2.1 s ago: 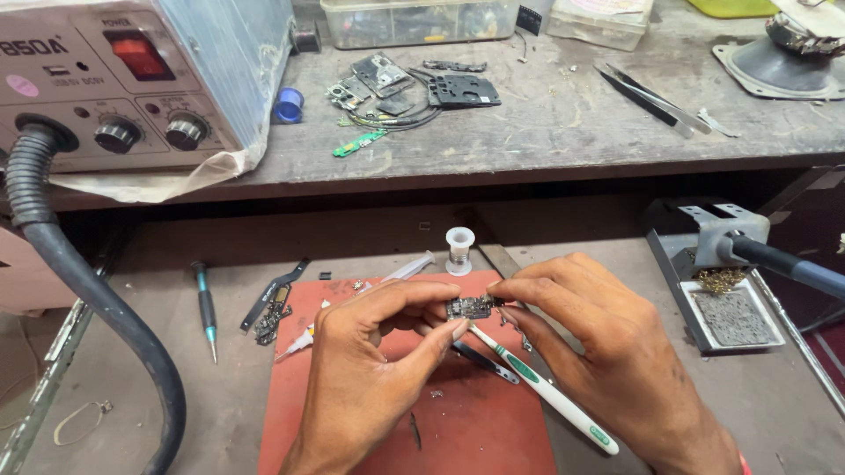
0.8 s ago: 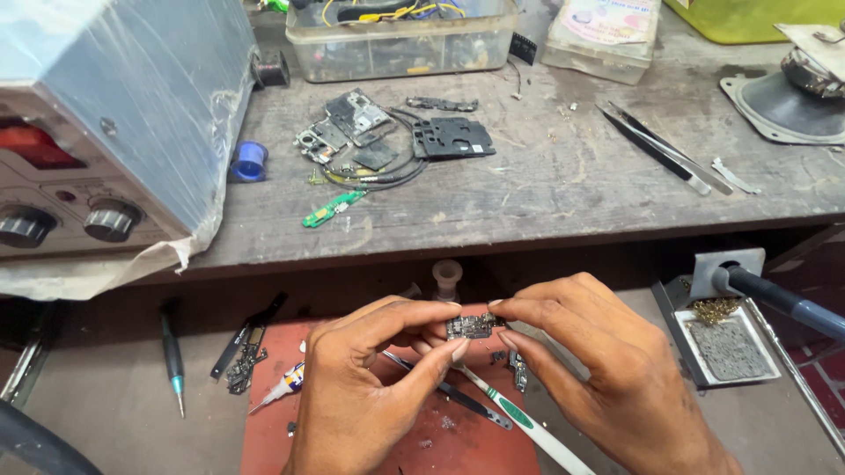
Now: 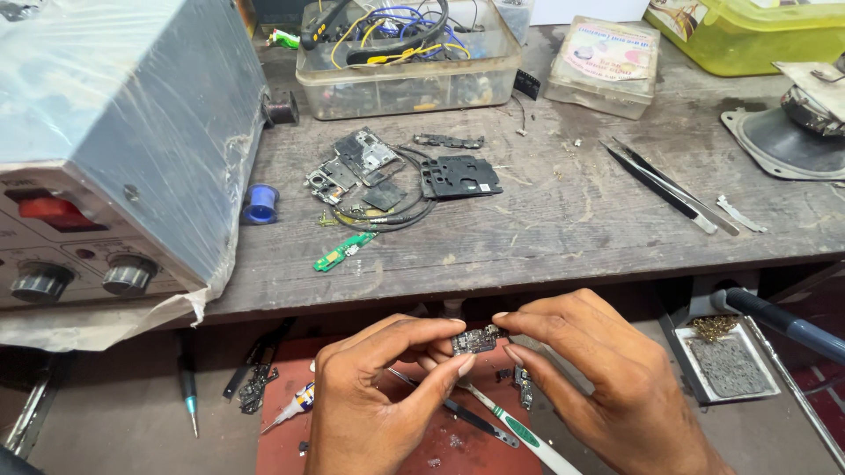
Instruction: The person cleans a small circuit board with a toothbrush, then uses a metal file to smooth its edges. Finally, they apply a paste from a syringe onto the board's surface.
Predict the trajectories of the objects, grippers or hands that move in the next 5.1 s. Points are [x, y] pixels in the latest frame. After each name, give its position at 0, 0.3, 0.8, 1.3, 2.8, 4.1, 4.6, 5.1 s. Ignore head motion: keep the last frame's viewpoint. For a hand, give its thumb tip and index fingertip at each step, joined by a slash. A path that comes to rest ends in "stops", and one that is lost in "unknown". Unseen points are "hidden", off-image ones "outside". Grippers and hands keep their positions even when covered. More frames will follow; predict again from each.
small black circuit board: [475, 340] [475, 340] [461, 318] [451, 292] [446, 282] stops
left hand: [462, 360]/[460, 324] [460, 364]/[459, 325] [449, 343]/[440, 302] [434, 315]/[425, 267] [425, 303]/[425, 254] [414, 302]/[418, 266] stops
right hand: [515, 355]/[509, 316] [519, 353]/[512, 313] [529, 356]/[523, 309] [514, 322]/[505, 272] [492, 323]/[475, 274] [495, 315]/[483, 271] [495, 315]/[483, 272] [498, 307]/[482, 269]

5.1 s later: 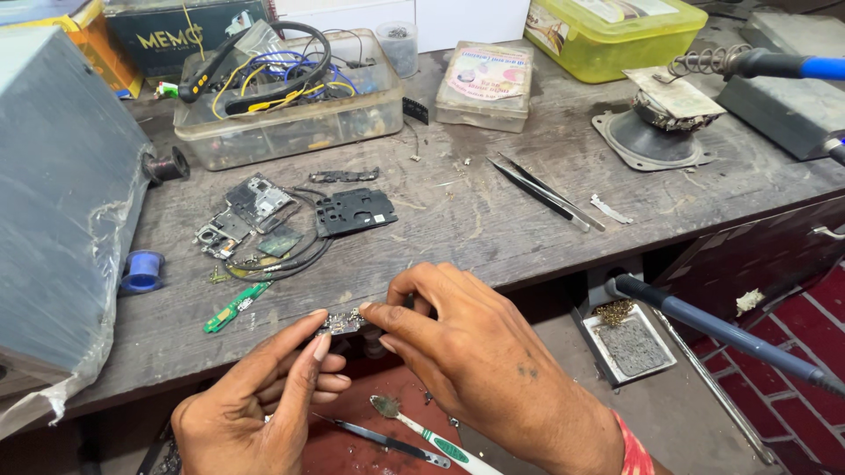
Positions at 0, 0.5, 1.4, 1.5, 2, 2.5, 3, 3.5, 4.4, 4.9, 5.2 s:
rusty flat metal file: [469, 396] [469, 396] [469, 396] [469, 396] [469, 396] [469, 396] [469, 396] [469, 396] [484, 399] [498, 406] [509, 413]
left hand: [320, 350]/[316, 314] [321, 352]/[317, 317] [320, 356]/[309, 308] [322, 354]/[310, 306] [323, 355]/[312, 301] [358, 367]/[341, 324] [430, 398]/[432, 373] [458, 410]/[453, 383] [479, 437]/[475, 401] [479, 437]/[477, 399] [485, 443]/[483, 398]
right hand: [390, 348]/[368, 313] [392, 353]/[370, 313] [389, 351]/[366, 307] [389, 352]/[366, 308] [453, 361]/[457, 337] [459, 400]/[455, 358] [467, 411]/[461, 367] [474, 418]/[464, 373] [493, 417]/[486, 383] [489, 420]/[477, 369] [496, 425]/[486, 371]

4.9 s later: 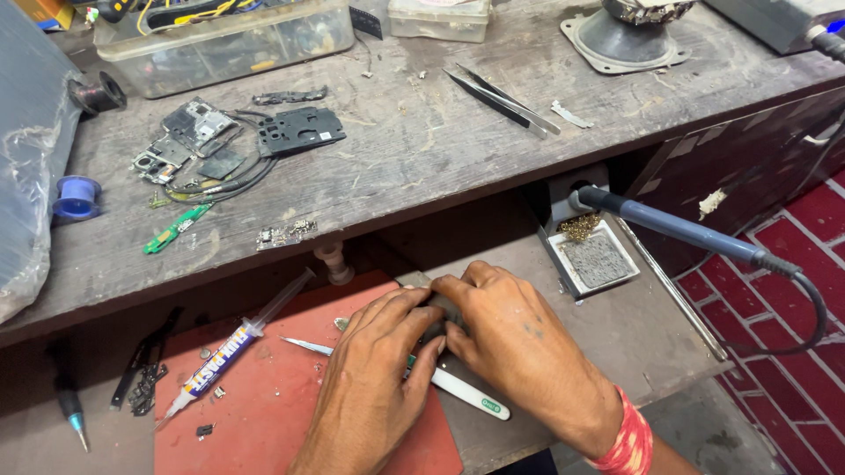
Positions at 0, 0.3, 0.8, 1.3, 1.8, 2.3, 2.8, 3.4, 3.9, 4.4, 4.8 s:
rusty flat metal file: [452, 314] [462, 319] [487, 339] [483, 343] [459, 354] [392, 347] [337, 259] [310, 227] [309, 204] [305, 198] [309, 193]
left hand: [438, 347]/[436, 313] [444, 351]/[441, 311] [445, 351]/[452, 317] [430, 342]/[443, 320] [419, 362]/[421, 337] [356, 355]/[345, 338] [286, 301]/[271, 274] [265, 279]/[236, 238] [262, 267]/[238, 236] [277, 262]/[255, 235] [292, 261]/[248, 229]
right hand: [448, 331]/[436, 285] [454, 334]/[444, 286] [484, 362]/[455, 303] [499, 378]/[463, 322] [509, 397]/[468, 342] [470, 382]/[414, 331] [415, 296]/[363, 251] [400, 264]/[347, 226] [400, 241]/[349, 205] [402, 238]/[357, 205] [407, 232]/[358, 196]

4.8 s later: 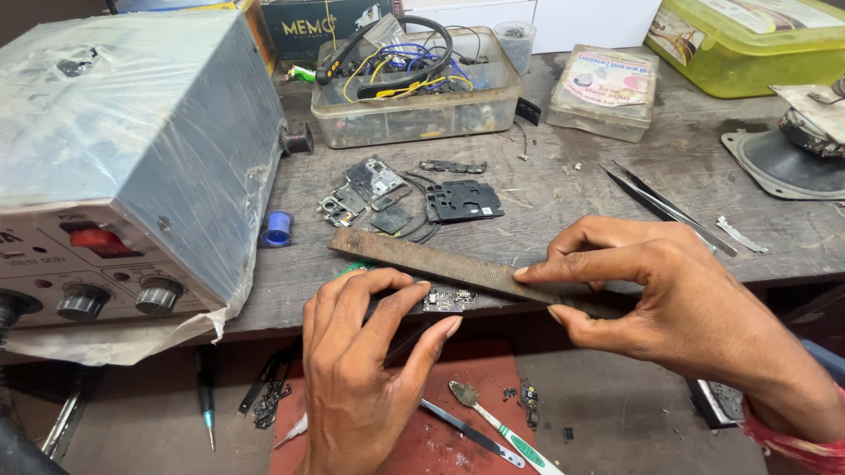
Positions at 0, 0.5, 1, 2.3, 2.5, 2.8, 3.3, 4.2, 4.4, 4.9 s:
small black circuit board: [448, 300] [449, 299] [447, 300] [445, 301] [444, 295] [439, 292] [438, 292] [435, 296] [427, 297] [428, 296]
left hand: [450, 325]/[421, 289] [453, 324]/[422, 291] [445, 322]/[422, 291] [419, 308]/[414, 289] [419, 309]/[414, 287] [417, 307]/[411, 288] [413, 304]/[407, 293] [415, 303]/[404, 300] [409, 307]/[400, 309] [406, 302]/[398, 298]

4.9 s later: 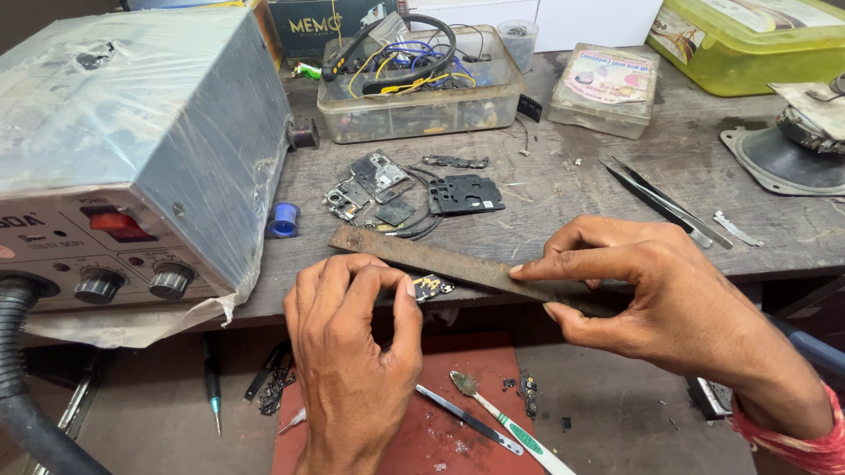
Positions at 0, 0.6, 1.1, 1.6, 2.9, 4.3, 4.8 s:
rusty flat metal file: [519, 280] [518, 281] [514, 281] [506, 284] [494, 278] [503, 281] [508, 283]
left hand: [408, 291]/[400, 287] [426, 310]/[403, 277] [428, 312]/[414, 285] [428, 314]/[411, 284] [431, 319]/[410, 289] [424, 323]/[425, 301] [429, 335]/[433, 310]
right hand: [555, 319]/[521, 275] [552, 319]/[515, 277] [547, 316]/[510, 278] [541, 322]/[503, 283] [528, 307]/[494, 277] [512, 321]/[496, 290] [518, 347]/[501, 304]

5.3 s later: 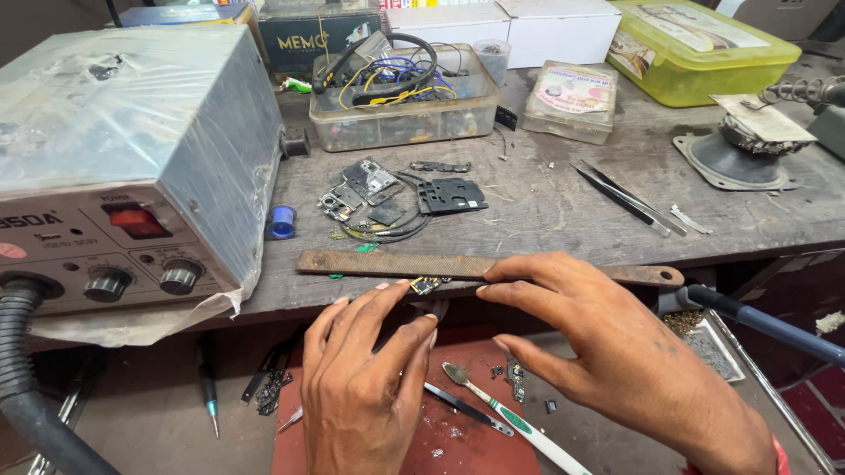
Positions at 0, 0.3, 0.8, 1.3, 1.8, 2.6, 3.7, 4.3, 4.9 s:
black and silver tweezers: [459, 404] [459, 404] [459, 404] [459, 404] [452, 401] [467, 407] [479, 390] [461, 349] [464, 335]
left hand: [427, 342]/[425, 320] [426, 348]/[419, 319] [425, 353]/[423, 326] [433, 369]/[431, 351] [432, 403]/[435, 386] [427, 415]/[444, 388] [410, 399]/[427, 370] [389, 360]/[389, 341] [403, 360]/[395, 336]
right hand: [507, 352]/[487, 293] [510, 371]/[486, 294] [494, 374]/[486, 305] [480, 382]/[478, 348] [468, 426]/[458, 388] [465, 426]/[461, 394] [456, 414]/[448, 377] [419, 380]/[423, 347] [424, 365]/[428, 339]

